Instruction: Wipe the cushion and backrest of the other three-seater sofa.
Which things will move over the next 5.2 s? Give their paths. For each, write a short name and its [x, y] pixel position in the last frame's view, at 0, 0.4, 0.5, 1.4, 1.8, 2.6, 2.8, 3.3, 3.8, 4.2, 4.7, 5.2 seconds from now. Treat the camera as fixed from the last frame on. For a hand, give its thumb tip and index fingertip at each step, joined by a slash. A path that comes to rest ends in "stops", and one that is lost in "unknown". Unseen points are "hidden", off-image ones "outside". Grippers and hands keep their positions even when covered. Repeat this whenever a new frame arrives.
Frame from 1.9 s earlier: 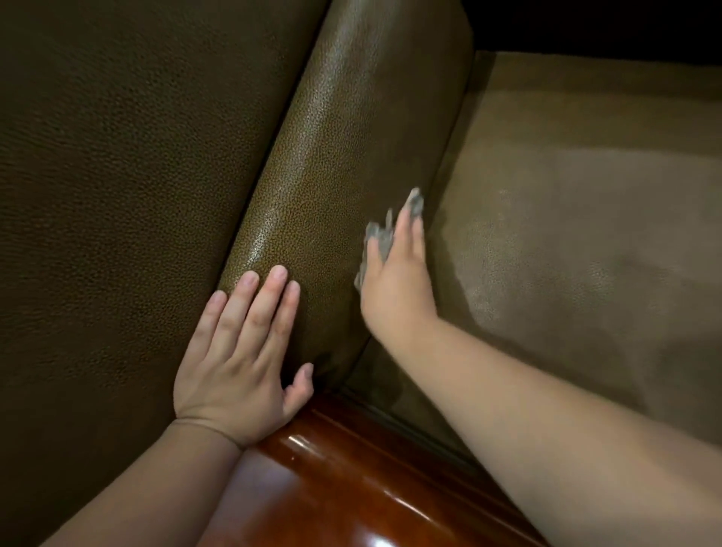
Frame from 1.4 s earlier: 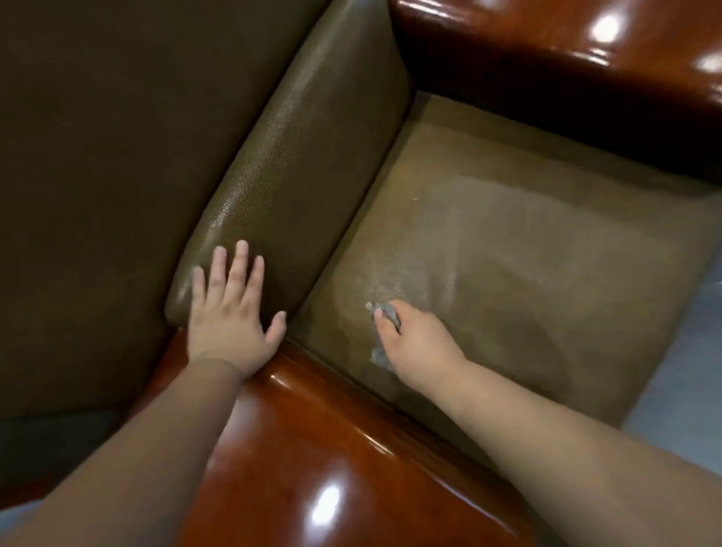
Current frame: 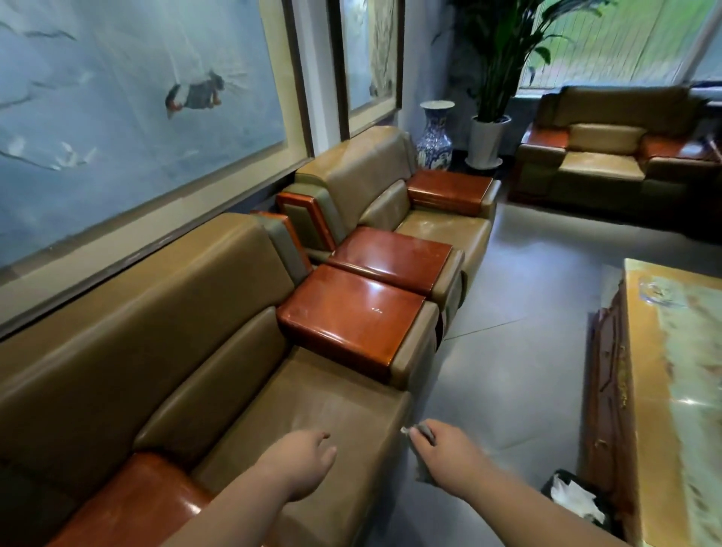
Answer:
small gray cleaning cloth: [424, 440] [540, 381] [559, 364] [528, 246] [519, 231] [500, 221] [489, 224] [441, 247] [440, 256] [446, 259] [442, 247] [431, 242]
left hand: [336, 445]/[328, 433] [450, 368]/[439, 365] [471, 356]/[459, 352] [462, 248]/[455, 254] [458, 233]/[451, 240] [443, 233]/[434, 240] [439, 229]/[431, 235] [436, 240]/[425, 242] [437, 242]/[429, 244] stops
right hand: [408, 430]/[423, 451] [524, 371]/[542, 391] [545, 355]/[557, 373] [517, 240]/[524, 251] [511, 228]/[518, 236] [492, 220]/[501, 223] [480, 223]/[489, 227] [441, 245]/[439, 247] [441, 254]/[429, 252] [451, 258]/[441, 259] [448, 247]/[439, 244] [434, 243]/[428, 239]

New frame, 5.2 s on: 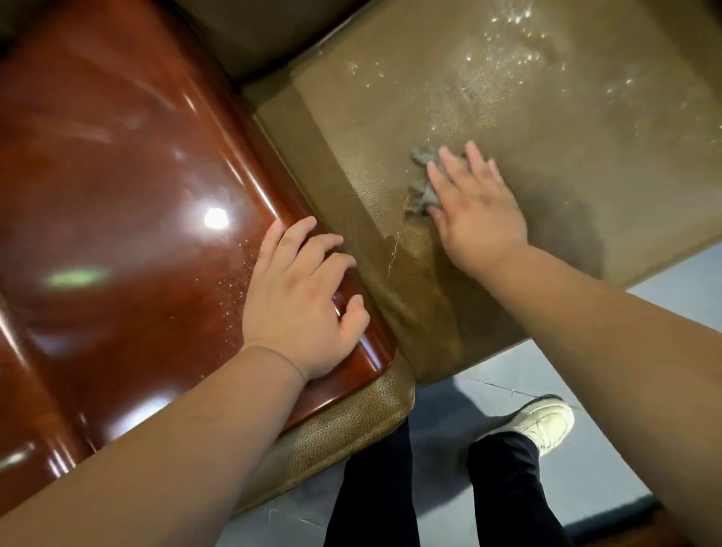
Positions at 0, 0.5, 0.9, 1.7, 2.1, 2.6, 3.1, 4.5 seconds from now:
small gray cleaning cloth: [426, 184] [520, 186] [501, 266] [613, 193] [715, 118] [718, 108] [583, 164] [487, 149]
left hand: [357, 296]/[347, 268] [359, 295]/[350, 268] [355, 291]/[345, 263] [449, 265]/[422, 232] [525, 245]/[473, 213] [545, 198]/[500, 163] [544, 201]/[496, 166] [496, 190]/[444, 158]
right hand: [432, 203]/[431, 160] [518, 208]/[536, 165] [522, 281]/[502, 244] [607, 220]/[623, 171] [716, 142]/outside [709, 145]/outside [604, 184]/[582, 137] [516, 157]/[478, 134]

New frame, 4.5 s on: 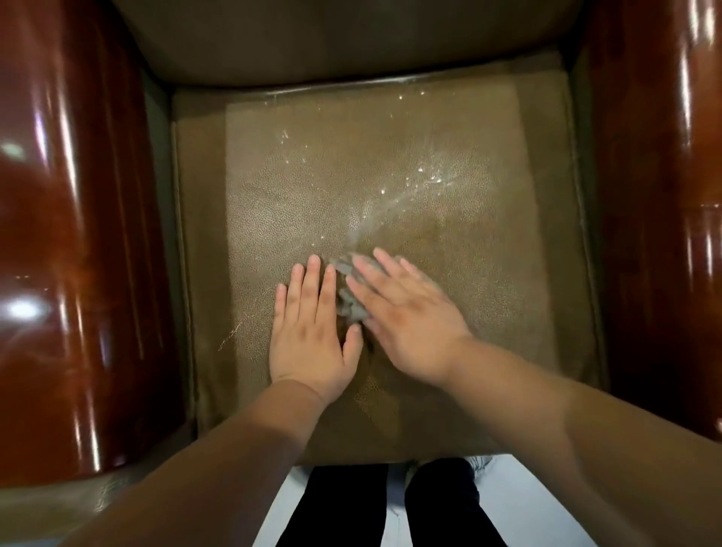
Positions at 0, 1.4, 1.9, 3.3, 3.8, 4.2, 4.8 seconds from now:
small gray cleaning cloth: [351, 286] [442, 156] [450, 104] [371, 94] [332, 117] [330, 114] [295, 225]
left hand: [351, 322]/[323, 268] [371, 216]/[328, 173] [366, 219]/[325, 175] [287, 220]/[242, 188] [292, 224]/[244, 187] [290, 224]/[245, 190] [278, 221]/[247, 186]
right hand: [369, 308]/[353, 267] [458, 174]/[457, 129] [462, 117]/[466, 77] [379, 110]/[394, 74] [349, 146]/[339, 111] [340, 132]/[338, 91] [318, 266]/[295, 223]

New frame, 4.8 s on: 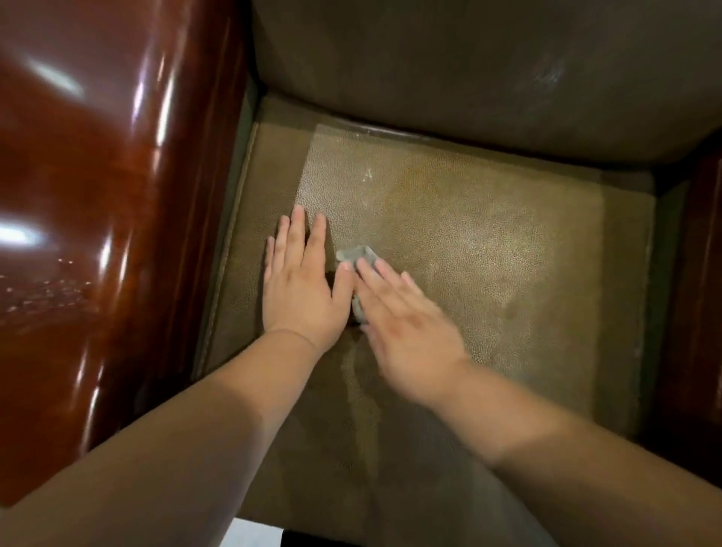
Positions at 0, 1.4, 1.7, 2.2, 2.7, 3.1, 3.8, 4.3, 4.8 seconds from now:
small gray cleaning cloth: [359, 271] [369, 154] [302, 208] [289, 170] [329, 198] [299, 271] [283, 287] [217, 380] [295, 391]
left hand: [342, 261]/[317, 213] [297, 277]/[260, 225] [296, 277]/[250, 224] [298, 279]/[249, 226] [297, 278]/[251, 230] [277, 362]/[239, 307] [268, 397]/[227, 343] [262, 462]/[215, 403] [267, 456]/[226, 404]
right hand: [370, 320]/[359, 269] [386, 170]/[389, 147] [329, 222]/[305, 183] [303, 182]/[294, 145] [357, 214]/[331, 174] [314, 277]/[290, 238] [299, 312]/[289, 278] [235, 417]/[214, 377] [317, 425]/[291, 388]

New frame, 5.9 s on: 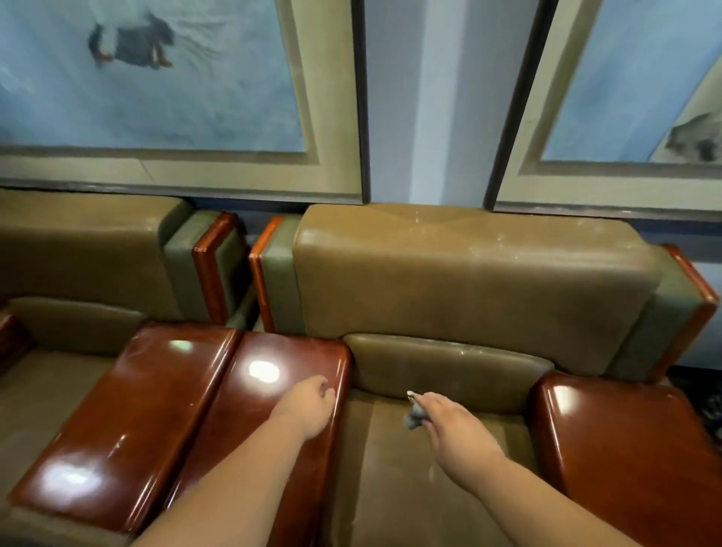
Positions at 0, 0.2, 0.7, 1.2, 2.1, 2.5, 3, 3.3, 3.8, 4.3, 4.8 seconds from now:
small gray cleaning cloth: [415, 413] [420, 401] [446, 337] [457, 299] [338, 233] [312, 218] [304, 222] [307, 232] [329, 216] [335, 220] [337, 227]
left hand: [329, 388]/[323, 381] [325, 381]/[319, 372] [363, 339]/[351, 321] [373, 296]/[367, 282] [318, 227]/[313, 215] [310, 225]/[309, 211] [292, 227]/[298, 229] [295, 227]/[301, 229] [295, 224]/[301, 228] [297, 226]/[300, 229] [317, 210]/[318, 203]
right hand: [422, 419]/[411, 409] [431, 407]/[416, 390] [459, 341]/[445, 340] [466, 304]/[456, 303] [342, 238]/[340, 222] [314, 216]/[315, 203] [303, 217]/[304, 208] [310, 233]/[307, 219] [329, 216]/[331, 202] [336, 223]/[337, 208] [341, 232]/[338, 215]

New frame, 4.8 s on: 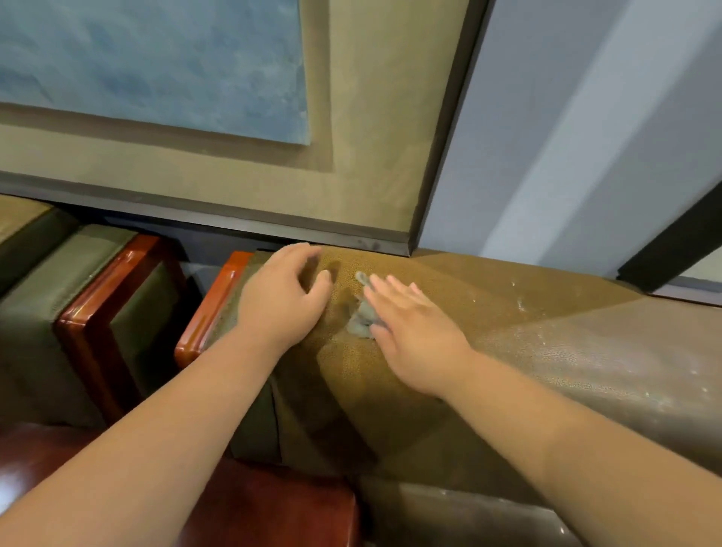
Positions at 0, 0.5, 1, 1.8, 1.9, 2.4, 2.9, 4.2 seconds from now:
small gray cleaning cloth: [364, 309] [397, 279] [410, 304] [433, 335] [480, 333] [530, 320] [567, 276] outside
left hand: [324, 270]/[323, 248] [380, 272]/[373, 249] [383, 274]/[374, 252] [385, 274]/[375, 253] [385, 274]/[376, 253] [497, 284]/[488, 263] [502, 292]/[483, 261] [642, 326]/[618, 290]
right hand: [373, 322]/[365, 281] [396, 290]/[406, 253] [423, 319]/[422, 280] [440, 362]/[442, 324] [489, 348]/[492, 309] [540, 335]/[543, 297] [576, 277]/[576, 273] outside

